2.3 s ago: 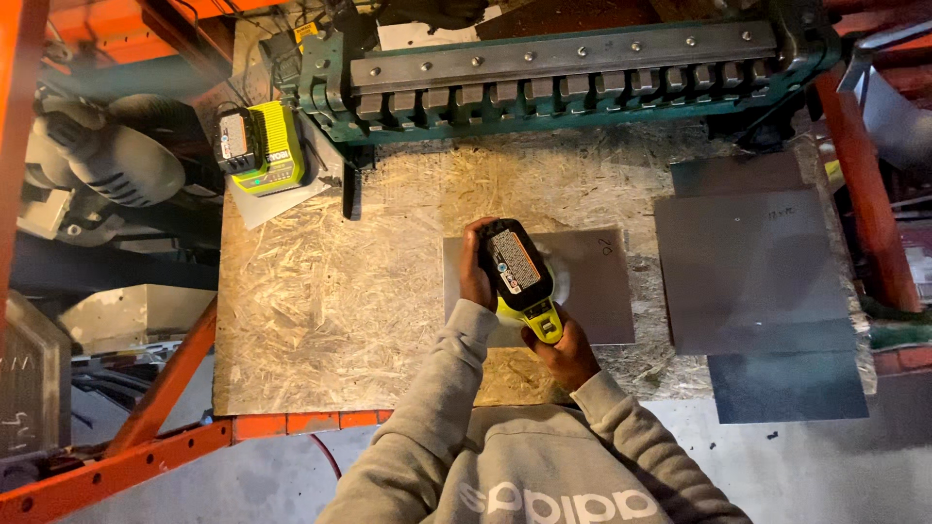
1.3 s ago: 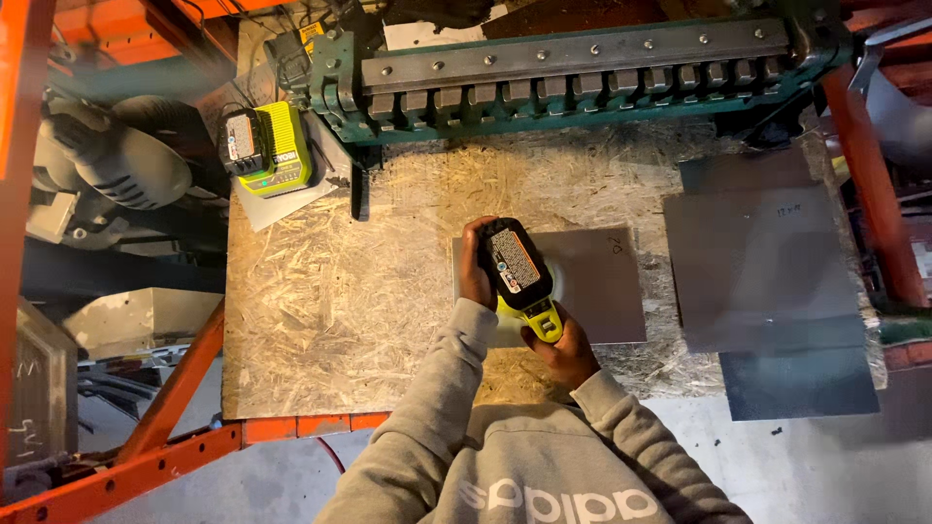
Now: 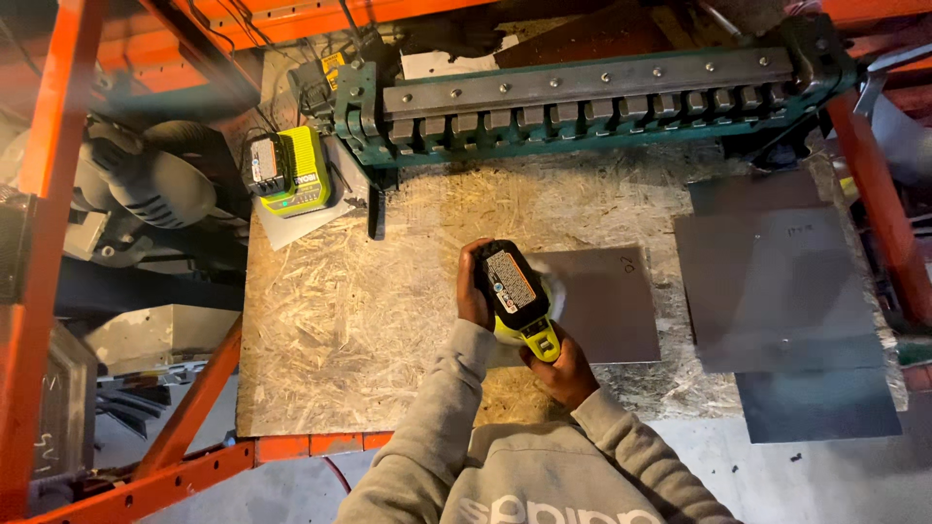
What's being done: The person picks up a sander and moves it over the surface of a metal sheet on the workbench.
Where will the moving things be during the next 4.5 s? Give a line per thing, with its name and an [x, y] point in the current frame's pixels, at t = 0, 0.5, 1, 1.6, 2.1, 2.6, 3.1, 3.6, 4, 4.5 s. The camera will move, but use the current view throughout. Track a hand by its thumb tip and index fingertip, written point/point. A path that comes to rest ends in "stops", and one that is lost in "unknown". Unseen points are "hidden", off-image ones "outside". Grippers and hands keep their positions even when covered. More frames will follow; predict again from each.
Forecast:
yellow-green and black cordless sander: [518, 300] [516, 298] [513, 299] [508, 299] [500, 300] [497, 298] [491, 300] [489, 303] [486, 309] [486, 315]
left hand: [463, 253]/[485, 236] [460, 252]/[484, 236] [457, 253]/[480, 237] [450, 254]/[473, 237] [442, 255]/[465, 238] [438, 254]/[460, 236] [429, 258]/[453, 240] [426, 264]/[450, 245] [423, 271]/[445, 252] [422, 277]/[444, 257]
right hand: [521, 351]/[524, 328] [517, 353]/[524, 333] [516, 351]/[518, 330] [509, 351]/[514, 330] [504, 351]/[512, 326] [501, 354]/[510, 328] [489, 354]/[503, 327] [492, 363]/[510, 341] [491, 367]/[508, 346] [493, 375]/[513, 353]

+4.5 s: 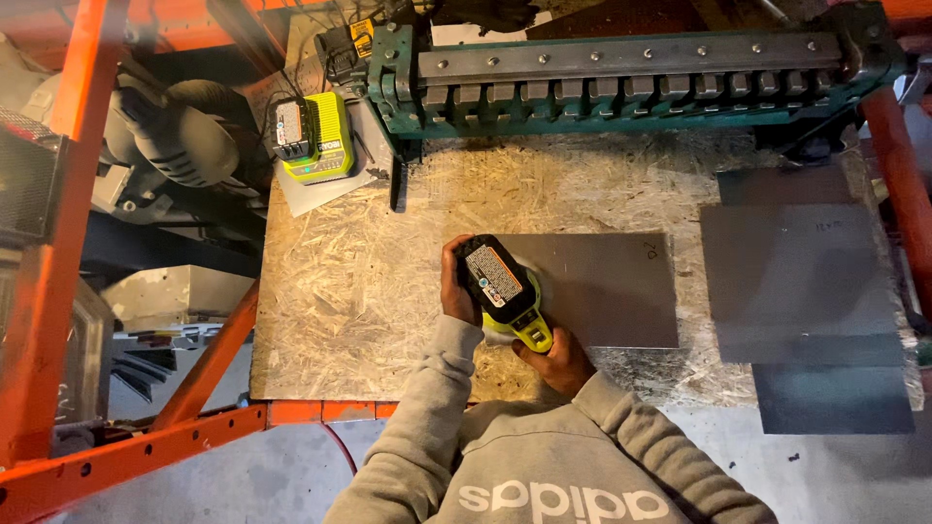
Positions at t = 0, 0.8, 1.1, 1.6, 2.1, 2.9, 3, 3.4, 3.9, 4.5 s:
yellow-green and black cordless sander: [504, 293] [509, 296] [512, 295] [518, 295] [525, 295] [536, 294] [538, 294] [543, 294] [549, 293] [558, 292]
left hand: [442, 250]/[465, 232] [450, 255]/[472, 237] [452, 254]/[474, 236] [457, 253]/[480, 236] [466, 251]/[489, 233] [479, 248]/[501, 232] [480, 247]/[502, 231] [483, 247]/[508, 230] [496, 247]/[517, 232] [506, 246]/[527, 231]
right hand: [507, 353]/[528, 333] [518, 351]/[527, 328] [519, 351]/[530, 327] [526, 351]/[534, 331] [532, 349]/[536, 327] [542, 351]/[546, 330] [544, 350]/[549, 330] [546, 348]/[552, 330] [556, 346]/[559, 327] [565, 345]/[566, 327]

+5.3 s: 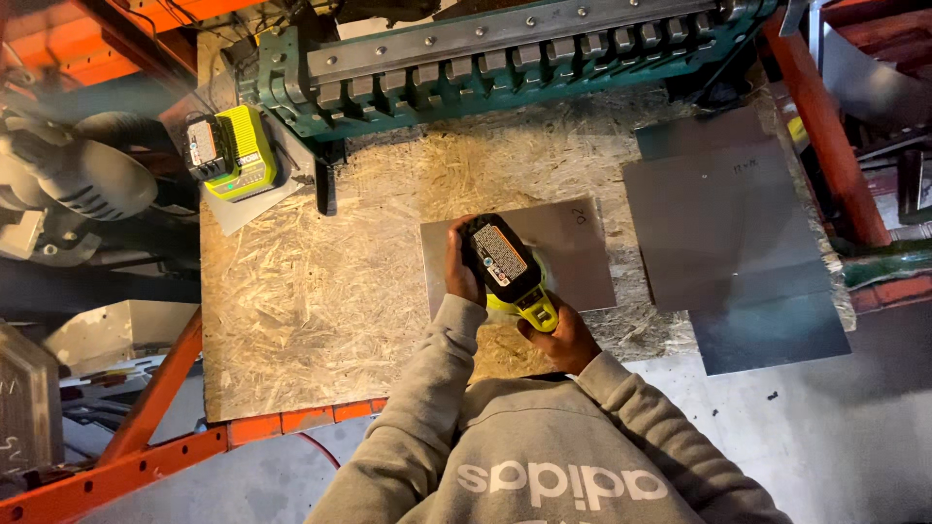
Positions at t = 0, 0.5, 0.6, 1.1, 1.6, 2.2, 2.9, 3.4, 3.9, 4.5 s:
yellow-green and black cordless sander: [508, 271] [514, 269] [515, 270] [523, 268] [529, 266] [536, 265] [549, 261] [560, 261] [563, 260] [571, 261]
left hand: [449, 229]/[471, 212] [457, 228]/[477, 211] [457, 227]/[478, 211] [464, 224]/[488, 207] [474, 222]/[495, 205] [481, 216]/[504, 201] [499, 210]/[524, 197] [512, 208]/[535, 195] [518, 206]/[539, 193] [525, 205]/[549, 194]
right hand: [516, 323]/[520, 305] [519, 319]/[523, 305] [520, 322]/[525, 306] [527, 322]/[531, 302] [530, 321]/[537, 300] [538, 314]/[541, 296] [546, 313]/[551, 294] [552, 311]/[559, 293] [557, 308]/[562, 291] [562, 309]/[570, 293]

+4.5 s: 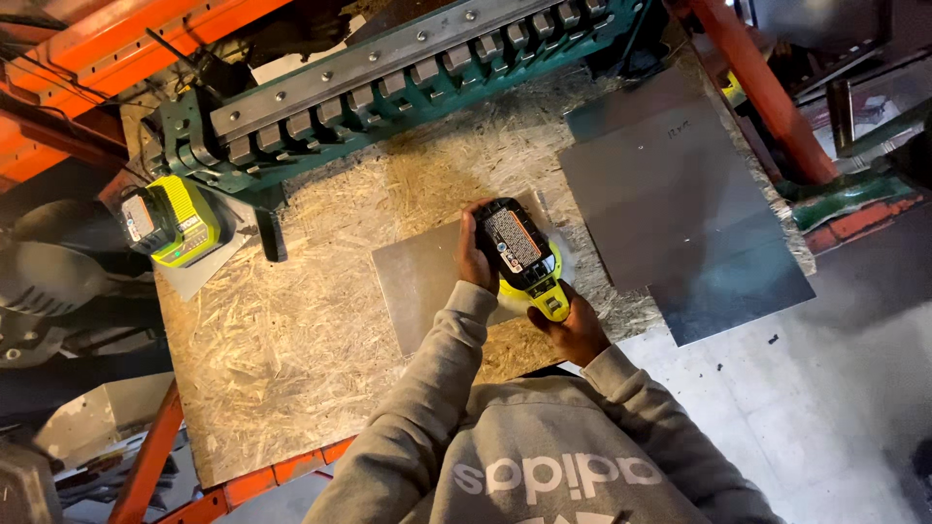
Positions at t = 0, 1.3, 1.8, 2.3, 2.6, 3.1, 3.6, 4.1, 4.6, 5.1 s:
yellow-green and black cordless sander: [523, 259] [536, 256] [544, 256] [547, 261] [549, 266] [551, 272] [549, 276] [545, 279] [539, 282] [532, 286]
left hand: [466, 213]/[489, 197] [483, 208]/[507, 192] [494, 212]/[522, 196] [497, 212]/[521, 195] [500, 218]/[523, 202] [502, 224]/[528, 207] [500, 229]/[526, 211] [493, 232]/[517, 214] [490, 235]/[514, 218] [480, 239]/[506, 221]
right hand: [523, 309]/[529, 290] [537, 304]/[544, 291] [544, 307]/[551, 296] [547, 312]/[553, 299] [547, 317]/[556, 306] [548, 325]/[557, 311] [549, 330]/[556, 315] [542, 332]/[550, 318] [541, 334]/[548, 317] [538, 336]/[541, 318]

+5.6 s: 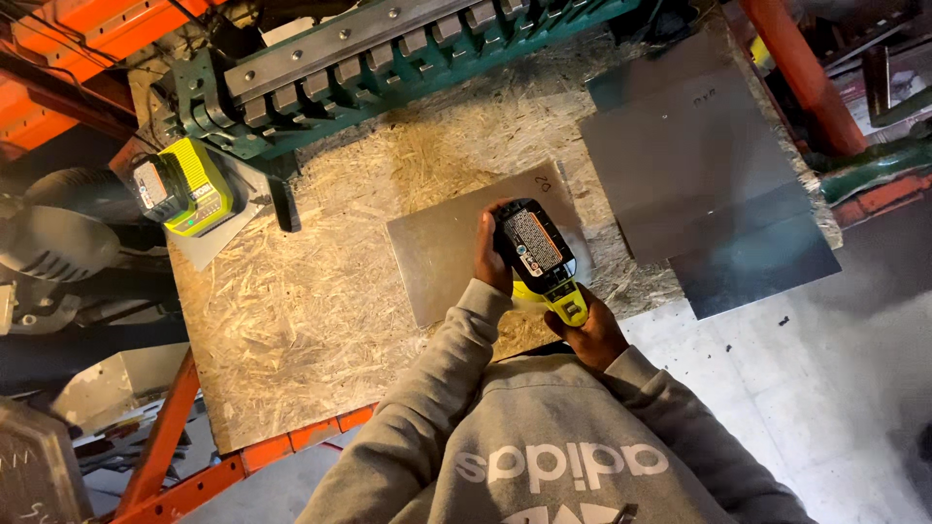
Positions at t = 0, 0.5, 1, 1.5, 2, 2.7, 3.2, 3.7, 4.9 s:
yellow-green and black cordless sander: [539, 261] [532, 263] [524, 266] [520, 270] [511, 272] [501, 277] [496, 280] [494, 282] [479, 290]
left hand: [483, 213]/[509, 194] [479, 216]/[504, 197] [470, 219]/[493, 202] [462, 226]/[485, 205] [453, 232]/[476, 211] [438, 240]/[459, 220] [435, 245]/[454, 223] [431, 250]/[450, 230] [414, 263]/[433, 241]
right hand: [544, 314]/[547, 293] [538, 316]/[542, 294] [533, 317]/[537, 299] [528, 323]/[531, 302] [521, 325]/[525, 306] [516, 329]/[516, 311] [513, 330]/[512, 311] [511, 332]/[510, 313] [499, 340]/[497, 317]

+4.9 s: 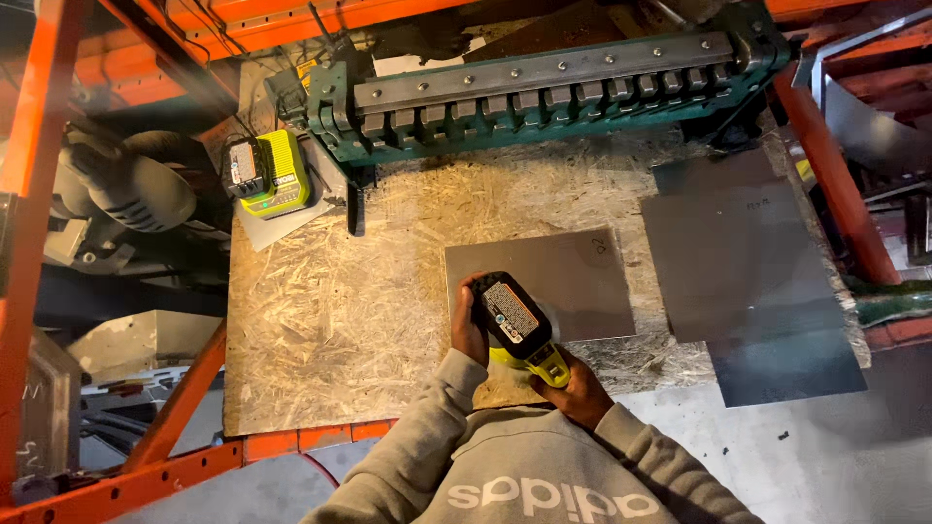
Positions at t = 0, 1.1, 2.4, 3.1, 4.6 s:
yellow-green and black cordless sander: [518, 327] [495, 329] [479, 332] [467, 332] [499, 327]
left hand: [465, 287]/[485, 272] [437, 296]/[455, 279] [417, 305]/[433, 286] [403, 311]/[419, 291] [438, 298]/[454, 280]
right hand: [527, 380]/[528, 358] [511, 380]/[513, 353] [502, 386]/[502, 366] [495, 383]/[505, 375] [512, 375]/[518, 358]

